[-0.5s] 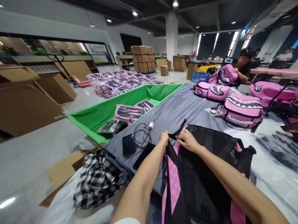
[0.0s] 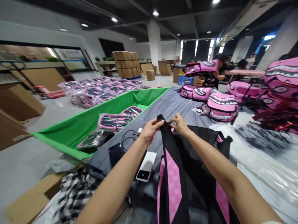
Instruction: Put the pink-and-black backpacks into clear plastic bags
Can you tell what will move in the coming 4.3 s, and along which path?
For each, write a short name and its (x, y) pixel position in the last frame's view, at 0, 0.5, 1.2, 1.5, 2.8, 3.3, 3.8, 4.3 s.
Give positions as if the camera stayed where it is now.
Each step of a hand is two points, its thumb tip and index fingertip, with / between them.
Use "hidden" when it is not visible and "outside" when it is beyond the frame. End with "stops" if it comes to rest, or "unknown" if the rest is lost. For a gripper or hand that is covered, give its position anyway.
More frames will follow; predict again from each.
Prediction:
pink-and-black backpack: (196, 177) (192, 174) (188, 171) (189, 172) (192, 176) (192, 174) (192, 189) (190, 176)
left hand: (165, 121)/(163, 121) (191, 131)/(189, 130) (224, 149)/(225, 152) (222, 150)/(226, 153) (198, 167)/(191, 178) (185, 129)/(184, 127) (187, 147)/(184, 142) (201, 144)/(192, 135)

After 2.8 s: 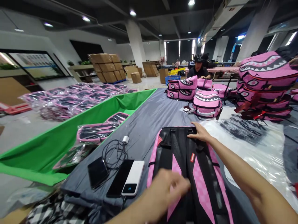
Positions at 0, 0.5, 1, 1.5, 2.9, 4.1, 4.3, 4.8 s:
pink-and-black backpack: (186, 175) (184, 170) (186, 182) (184, 170) (180, 158) (189, 179) (187, 175) (186, 166)
left hand: (183, 170)/(177, 183) (172, 130)/(171, 128) (176, 148)/(173, 143) (190, 143)/(180, 135) (191, 189)/(188, 191) (189, 184)/(189, 167) (197, 163)/(192, 147) (194, 163)/(192, 147)
right hand: (187, 135)/(188, 126) (189, 138)/(189, 130) (190, 148)/(188, 142) (183, 134)/(187, 132) (180, 154)/(180, 155) (184, 163)/(180, 155) (189, 151)/(185, 142) (213, 134)/(215, 135)

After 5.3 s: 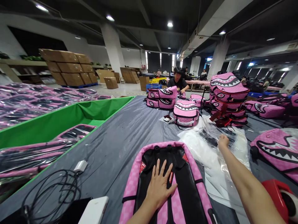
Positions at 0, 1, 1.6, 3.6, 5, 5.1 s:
pink-and-black backpack: (168, 190) outside outside (165, 194) (164, 179) (164, 178)
clear plastic bag: (218, 142) (186, 185) (190, 199) (159, 139) (164, 187) (165, 192)
left hand: (176, 184)/(173, 164) (169, 208)/(163, 222) (155, 189)/(160, 182) (129, 173)/(131, 170) unknown
right hand: (217, 129)/(216, 133) (190, 178)/(192, 185) (199, 221)/(197, 212) (185, 155)/(181, 154) unknown

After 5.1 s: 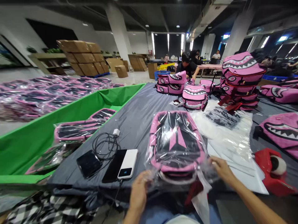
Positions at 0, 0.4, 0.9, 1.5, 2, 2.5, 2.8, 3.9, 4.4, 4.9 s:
clear plastic bag: (176, 148) (176, 146) (175, 146) (175, 146) (175, 146) (175, 146) (175, 146) (177, 155) (177, 158) (181, 154)
right hand: (212, 164)/(212, 168) (205, 174)/(204, 178) (201, 179)/(206, 183) (212, 201)/(202, 190) (212, 220)/(206, 212) (210, 202)/(203, 210) (211, 166)/(209, 160) (229, 193)/(232, 200) (238, 201)/(244, 208) (221, 172)/(224, 178)

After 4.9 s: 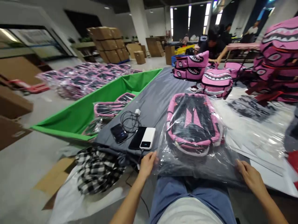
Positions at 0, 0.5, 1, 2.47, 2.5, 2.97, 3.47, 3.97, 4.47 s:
clear plastic bag: (195, 137) (194, 137) (192, 130) (191, 128) (192, 128) (189, 128) (187, 128) (185, 129) (191, 129)
strip of clear tape: hidden hidden hidden hidden hidden hidden hidden (286, 181) (196, 144)
left hand: (157, 150)/(156, 159) (157, 152)/(158, 157) (155, 157)/(154, 151) (191, 141)/(187, 147) (191, 141)/(186, 147) (193, 142)/(186, 147) (193, 144)/(184, 149) (193, 143)/(184, 148) (191, 141)/(186, 147)
right hand: (236, 160)/(238, 167) (235, 157)/(239, 165) (240, 166)/(241, 162) (244, 150)/(242, 155) (242, 149)/(241, 155) (297, 168)/outside unknown

